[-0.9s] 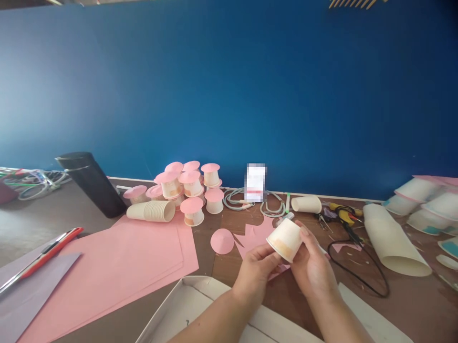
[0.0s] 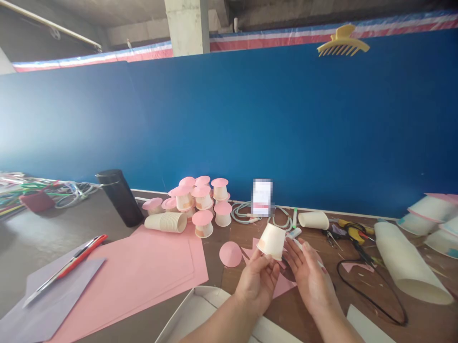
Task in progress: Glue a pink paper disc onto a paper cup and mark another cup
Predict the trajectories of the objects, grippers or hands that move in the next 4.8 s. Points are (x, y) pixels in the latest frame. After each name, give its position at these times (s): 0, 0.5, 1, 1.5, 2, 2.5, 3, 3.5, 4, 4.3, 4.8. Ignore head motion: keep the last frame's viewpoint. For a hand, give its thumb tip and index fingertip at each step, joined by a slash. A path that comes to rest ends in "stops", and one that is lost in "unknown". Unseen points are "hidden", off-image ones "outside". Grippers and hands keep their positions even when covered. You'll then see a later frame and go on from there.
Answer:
white paper cup with tan patch: (272, 241) (269, 238) (277, 243) (256, 229) (252, 224) (260, 235) (261, 241) stops
white marker with red ends: (298, 246) (302, 258) (304, 256) (315, 254) (296, 261) (291, 263) (304, 259) (308, 260) (308, 259) (307, 262) (308, 273)
left hand: (271, 255)/(268, 242) (270, 254)/(267, 241) (276, 258)/(275, 246) (259, 245)/(256, 241) (253, 241)/(251, 238) (262, 249)/(261, 246) (261, 251)/(260, 248) (263, 255)/(258, 253) (256, 249)/(249, 249) (284, 259)/(273, 246) (259, 238)/(263, 244)
right hand: (303, 243)/(298, 238) (288, 253)/(292, 237) (290, 249)/(290, 236) (304, 244)/(304, 235) (283, 260)/(281, 248) (281, 261)/(282, 256) (284, 255)/(291, 248) (287, 254)/(294, 248) (287, 252)/(295, 247) (287, 260)/(290, 248) (304, 265)/(288, 255)

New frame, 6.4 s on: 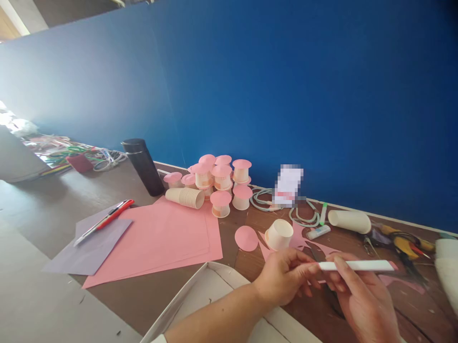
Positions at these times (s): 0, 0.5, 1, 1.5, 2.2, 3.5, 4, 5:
white marker with red ends: (356, 266) (343, 259) (341, 260) (377, 276) (395, 292) stops
white and blue glue tube: (319, 232) (319, 232) (319, 232) (319, 232) (320, 232) (330, 245) (317, 245) (302, 257)
small clear glue cap: hidden hidden hidden hidden hidden (307, 239) (296, 245) (291, 246)
left hand: (320, 264)/(316, 266) (318, 266)/(311, 268) (319, 268)/(309, 261) (251, 238)/(243, 229) (251, 246)/(244, 230) (309, 259)/(295, 236) (299, 251)/(296, 243) (293, 241)/(292, 240)
right hand: (335, 258)/(330, 258) (324, 258)/(320, 258) (321, 259)/(315, 257) (386, 262)/(399, 273) (334, 238)/(326, 229) (328, 244)/(322, 236) (314, 247)/(309, 235) (298, 255)/(289, 245)

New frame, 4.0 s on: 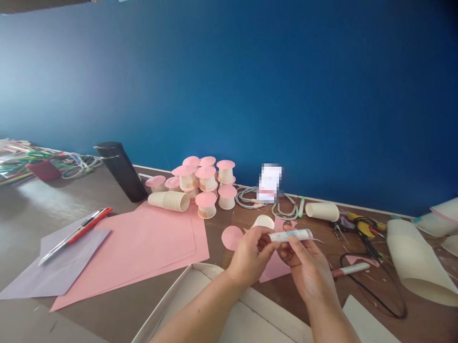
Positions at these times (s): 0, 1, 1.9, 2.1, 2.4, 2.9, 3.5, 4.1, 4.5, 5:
white paper cup with tan patch: (263, 224) (263, 224) (263, 224) (263, 224) (263, 227) (266, 230) (265, 234) (266, 232) stops
white and blue glue tube: (292, 235) (280, 247) (319, 236) (320, 236) (313, 235) (305, 234) (295, 234) (297, 233) (296, 232) (294, 230)
small clear glue cap: (275, 237) (270, 239) (272, 259) (273, 264) stops
left hand: (277, 243)/(275, 236) (272, 233)/(271, 233) (283, 272)/(277, 258) (271, 243)/(260, 236) (268, 240)/(252, 209) (268, 241)/(261, 222) (271, 247)/(263, 226) (270, 244)/(261, 219) stops
right hand: (290, 237)/(286, 227) (276, 246)/(269, 238) (319, 231)/(314, 242) (321, 231)/(312, 234) (316, 231)/(304, 233) (296, 233)/(295, 230) (286, 238)/(287, 230) (288, 235)/(291, 225) (287, 234)/(296, 221) (285, 231)/(296, 218)

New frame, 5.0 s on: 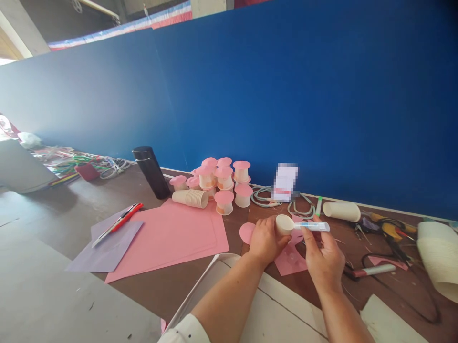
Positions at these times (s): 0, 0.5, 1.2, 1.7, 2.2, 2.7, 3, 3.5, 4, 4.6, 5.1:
white and blue glue tube: (313, 226) (319, 225) (320, 224) (321, 224) (320, 224) (320, 223) (322, 218) (331, 222) (322, 223) stops
left hand: (289, 238)/(280, 219) (294, 233)/(282, 213) (296, 234)/(284, 214) (297, 237)/(286, 219) stops
right hand: (304, 227)/(315, 216) (307, 225)/(321, 215) (309, 223)/(322, 216) (310, 223)/(323, 216) (309, 224)/(320, 217) (311, 222)/(322, 216) (311, 216)/(324, 208) (320, 220)/(328, 217) (311, 222)/(314, 228) (310, 221)/(313, 226) (311, 220)/(314, 223)

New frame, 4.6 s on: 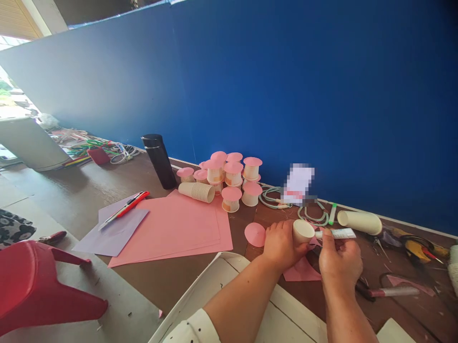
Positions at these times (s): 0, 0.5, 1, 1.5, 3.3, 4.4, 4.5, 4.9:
white and blue glue tube: (337, 233) (338, 232) (332, 222) (315, 217) hidden (307, 213) (310, 214) (318, 217)
right hand: (325, 230)/(327, 235) (326, 229)/(328, 232) (320, 223)/(323, 223) (308, 218)/(308, 213) unknown

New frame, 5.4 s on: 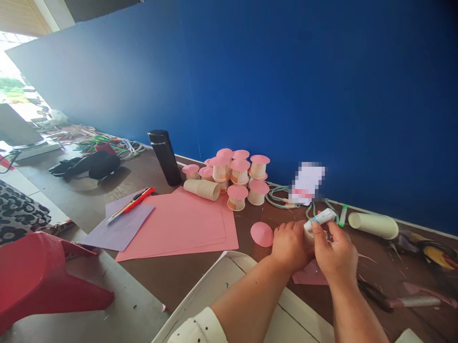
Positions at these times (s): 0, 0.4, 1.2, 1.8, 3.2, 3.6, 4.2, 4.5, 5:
white and blue glue tube: (321, 219) (332, 222) (335, 222) (339, 222) (352, 229) (349, 230) (344, 226) (343, 225) (340, 222)
right hand: (314, 223)/(316, 219) (324, 228)/(327, 220) (323, 226)/(328, 219) (326, 226)/(331, 218) (341, 232)/(342, 225) (338, 232)/(342, 226) (334, 228)/(337, 223) (333, 226)/(337, 218) (330, 221)/(334, 215)

